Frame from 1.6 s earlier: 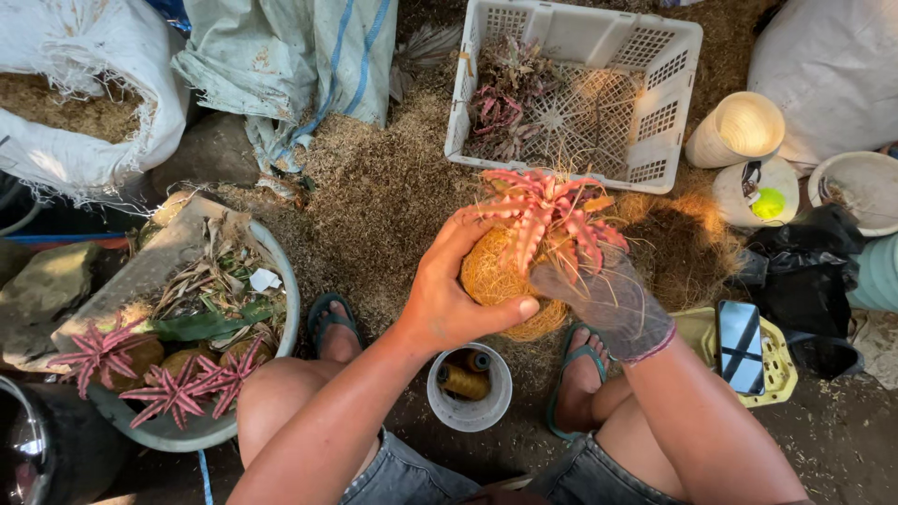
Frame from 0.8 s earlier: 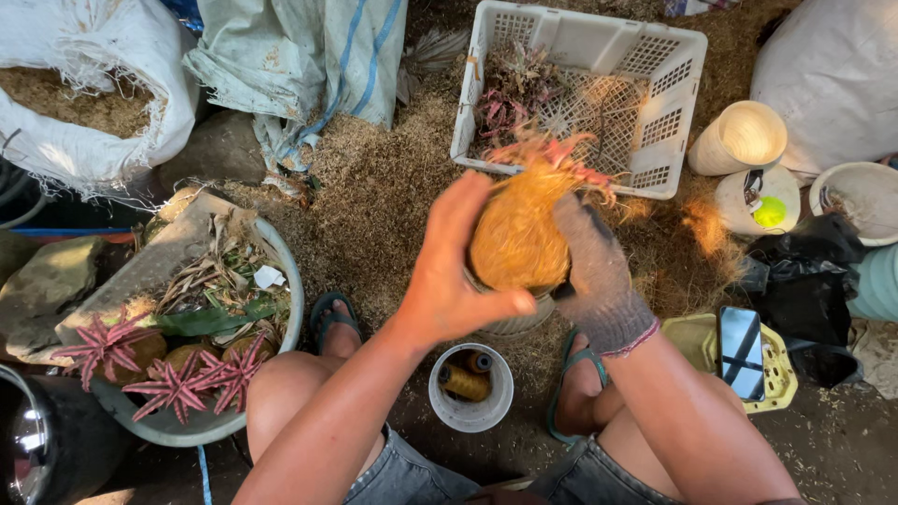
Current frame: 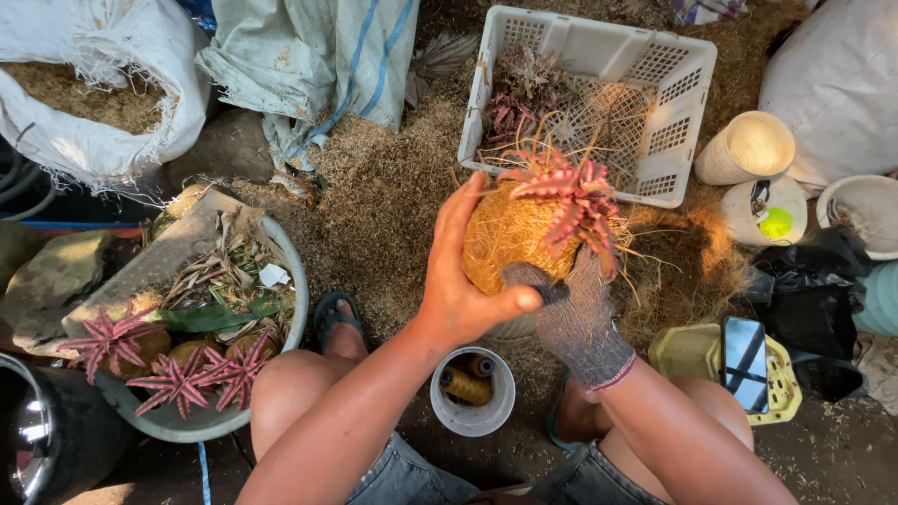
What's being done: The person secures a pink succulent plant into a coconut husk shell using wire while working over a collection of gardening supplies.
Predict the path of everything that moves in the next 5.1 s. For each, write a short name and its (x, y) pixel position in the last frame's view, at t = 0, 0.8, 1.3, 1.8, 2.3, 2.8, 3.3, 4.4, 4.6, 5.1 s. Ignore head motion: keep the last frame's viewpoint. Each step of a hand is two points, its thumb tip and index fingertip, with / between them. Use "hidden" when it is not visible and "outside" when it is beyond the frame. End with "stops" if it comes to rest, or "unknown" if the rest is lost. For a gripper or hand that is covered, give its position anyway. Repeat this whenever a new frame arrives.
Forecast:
coconut fiber ball with pink succulent: (530, 227) (540, 242) (530, 241) (524, 239) (518, 252) (523, 252) (528, 258) (519, 314) (524, 302) (529, 259)
left hand: (534, 302)/(474, 178) (551, 328)/(484, 191) (524, 278)/(514, 219) (511, 256)/(509, 211) (496, 251)/(495, 214) (475, 250)/(488, 216) (471, 232)/(501, 212) (490, 291)/(504, 274) (477, 258)/(490, 238) (482, 278)/(478, 207)
right hand: (549, 257)/(556, 212) (532, 274)/(562, 212) (534, 281)/(555, 221) (517, 304)/(544, 214) (536, 280)/(548, 224) (576, 252)/(570, 221) (594, 230)/(567, 210) (536, 323)/(530, 286) (549, 302)/(551, 254) (576, 261)/(589, 228)

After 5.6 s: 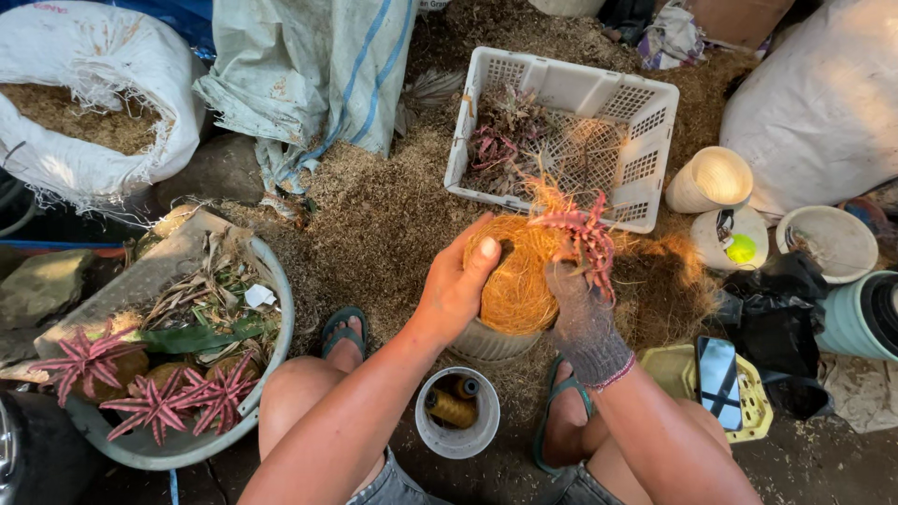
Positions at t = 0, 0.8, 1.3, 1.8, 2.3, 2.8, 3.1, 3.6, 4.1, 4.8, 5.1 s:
left hand: (491, 247)/(490, 216) (548, 299)/(503, 209) (519, 271)/(509, 217) (533, 295)/(513, 232) (519, 296)/(517, 236) (544, 313)/(510, 224) (538, 302)/(512, 228) (563, 327)/(500, 218) (510, 270)/(487, 210) (534, 279)/(502, 215) (535, 275)/(509, 222)
right hand: (542, 279)/(553, 253) (533, 271)/(534, 237) (526, 299)/(549, 246) (551, 280)/(550, 252) (574, 289)/(563, 249) (544, 276)/(574, 219) (543, 283)/(555, 223) (534, 283)/(555, 235) (538, 291)/(554, 247) (551, 276)/(555, 245) (539, 276)/(553, 237)

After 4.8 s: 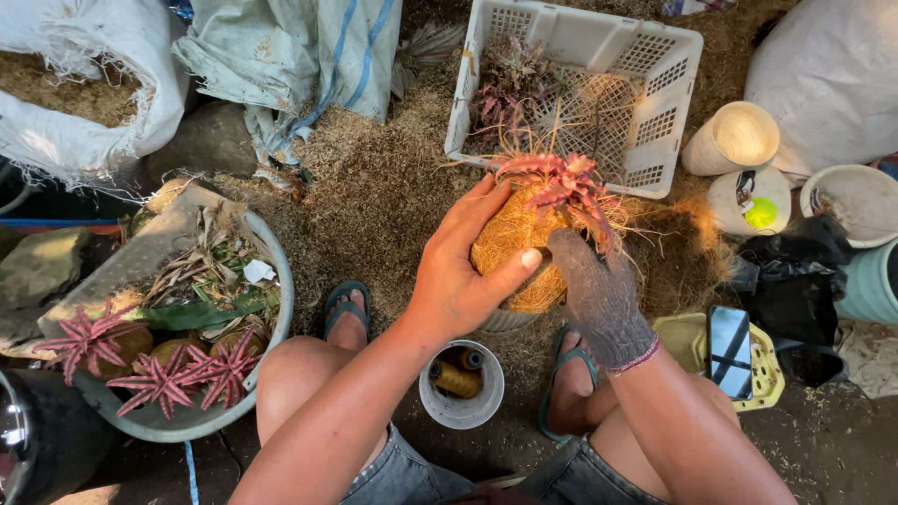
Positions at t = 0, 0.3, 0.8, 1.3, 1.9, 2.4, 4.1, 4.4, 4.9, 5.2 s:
coconut fiber ball with pink succulent: (532, 234) (526, 242) (517, 231) (512, 246) (470, 244) (440, 255) (441, 206) (453, 186) (515, 253) (474, 205)
left hand: (534, 261)/(500, 188) (536, 257)/(508, 195) (515, 246)/(510, 202) (531, 263)/(525, 219) (442, 213)/(468, 203) (425, 232)/(441, 214) (380, 188)/(423, 164) (406, 168)/(419, 155) (468, 225)/(491, 214) (426, 191)/(445, 172)
right hand: (555, 252)/(560, 219) (543, 252)/(559, 209) (581, 241)/(584, 205) (549, 258)/(544, 224) (635, 212)/(617, 191) (594, 261)/(584, 255) (520, 234)/(511, 222) (462, 347)/(457, 327) (570, 192)/(561, 189) (465, 310)/(474, 297)

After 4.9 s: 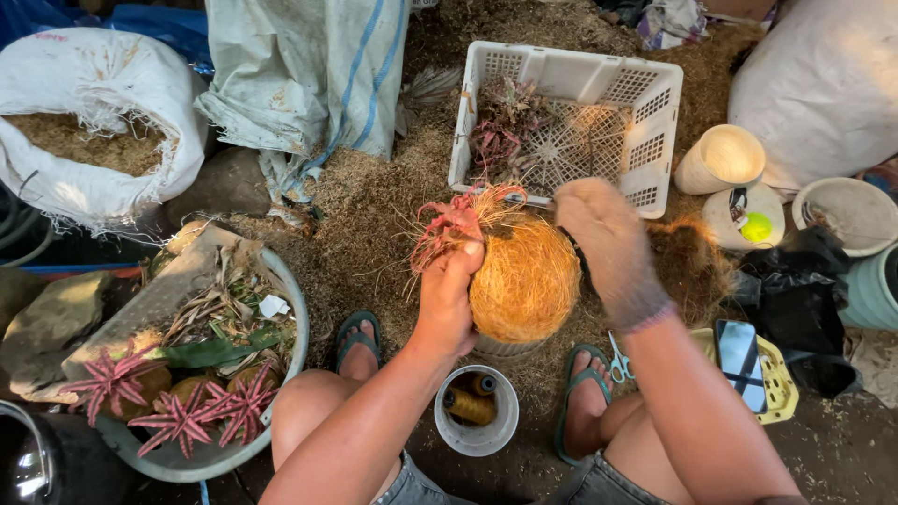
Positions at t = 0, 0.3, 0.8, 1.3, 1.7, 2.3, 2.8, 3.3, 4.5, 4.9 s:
coconut fiber ball with pink succulent: (514, 271) (474, 228) (524, 283) (495, 227) (513, 272) (497, 252) (439, 227) (504, 270) (509, 281) (507, 286)
left hand: (469, 246)/(490, 236) (430, 217)/(447, 199) (486, 268)/(500, 256) (466, 229)/(473, 215) (464, 249)/(483, 230) (455, 232)/(467, 220) (386, 210)/(425, 194) (455, 229)/(491, 228) (493, 263)/(500, 229) (482, 275)/(495, 233)
right hand: (562, 214)/(554, 211) (469, 328)/(478, 316) (561, 216)/(555, 212) (504, 331)/(499, 319) (537, 225)/(529, 218) (594, 244)/(585, 236) (481, 345)/(477, 337) (546, 226)/(543, 223) (561, 254)/(563, 246) (522, 284)/(516, 260)

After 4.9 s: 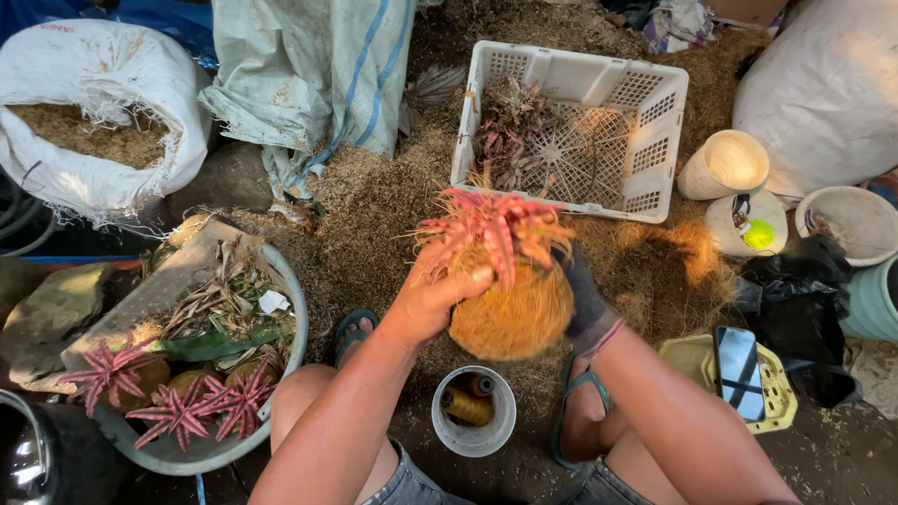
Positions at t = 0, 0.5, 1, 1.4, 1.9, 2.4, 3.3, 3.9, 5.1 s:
coconut fiber ball with pink succulent: (507, 288) (495, 269) (494, 262) (502, 269) (490, 248) (504, 277) (497, 262) (492, 257) (513, 285)
left hand: (482, 276)/(495, 234) (503, 252)/(498, 223) (480, 240)/(486, 223) (509, 259)/(502, 230) (481, 224)/(478, 209) (512, 262)/(506, 235) (488, 230)/(486, 218) (484, 217)/(478, 211) (513, 262)/(511, 241)
right hand: (522, 286)/(515, 262) (531, 299)/(524, 283) (477, 315)/(467, 293) (546, 283)/(533, 259) (469, 331)/(464, 322) (548, 254)/(543, 237) (530, 318)/(522, 299) (533, 315)/(531, 300) (554, 252)/(546, 234)

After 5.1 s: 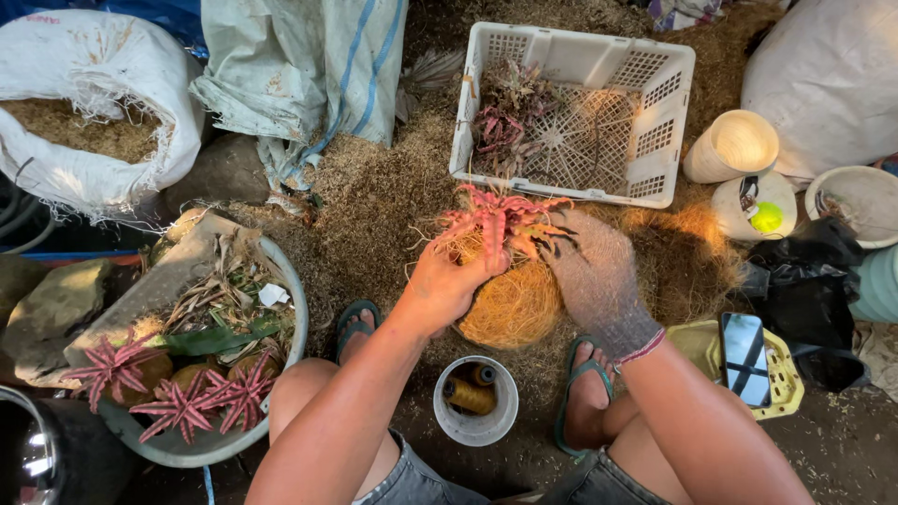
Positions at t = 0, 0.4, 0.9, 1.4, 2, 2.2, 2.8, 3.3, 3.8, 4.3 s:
coconut fiber ball with pink succulent: (507, 278) (492, 255) (498, 275) (478, 240) (498, 279) (481, 251) (496, 285) (475, 249) (489, 273) (487, 277)
left hand: (506, 254)/(504, 233) (467, 230)/(473, 198) (494, 252)/(511, 244) (465, 213)/(465, 190) (492, 246)/(496, 209) (463, 207)/(470, 186) (483, 250)/(494, 212) (465, 210)/(471, 199) (497, 237)/(506, 224) (492, 237)/(505, 220)
right hand: (549, 243)/(540, 225) (497, 320)/(482, 297) (541, 246)/(538, 229) (487, 346)/(484, 335) (535, 258)/(514, 242) (490, 333)/(479, 314) (522, 263)/(514, 242) (481, 361)/(471, 339) (538, 281)/(534, 270) (538, 284)/(535, 267)

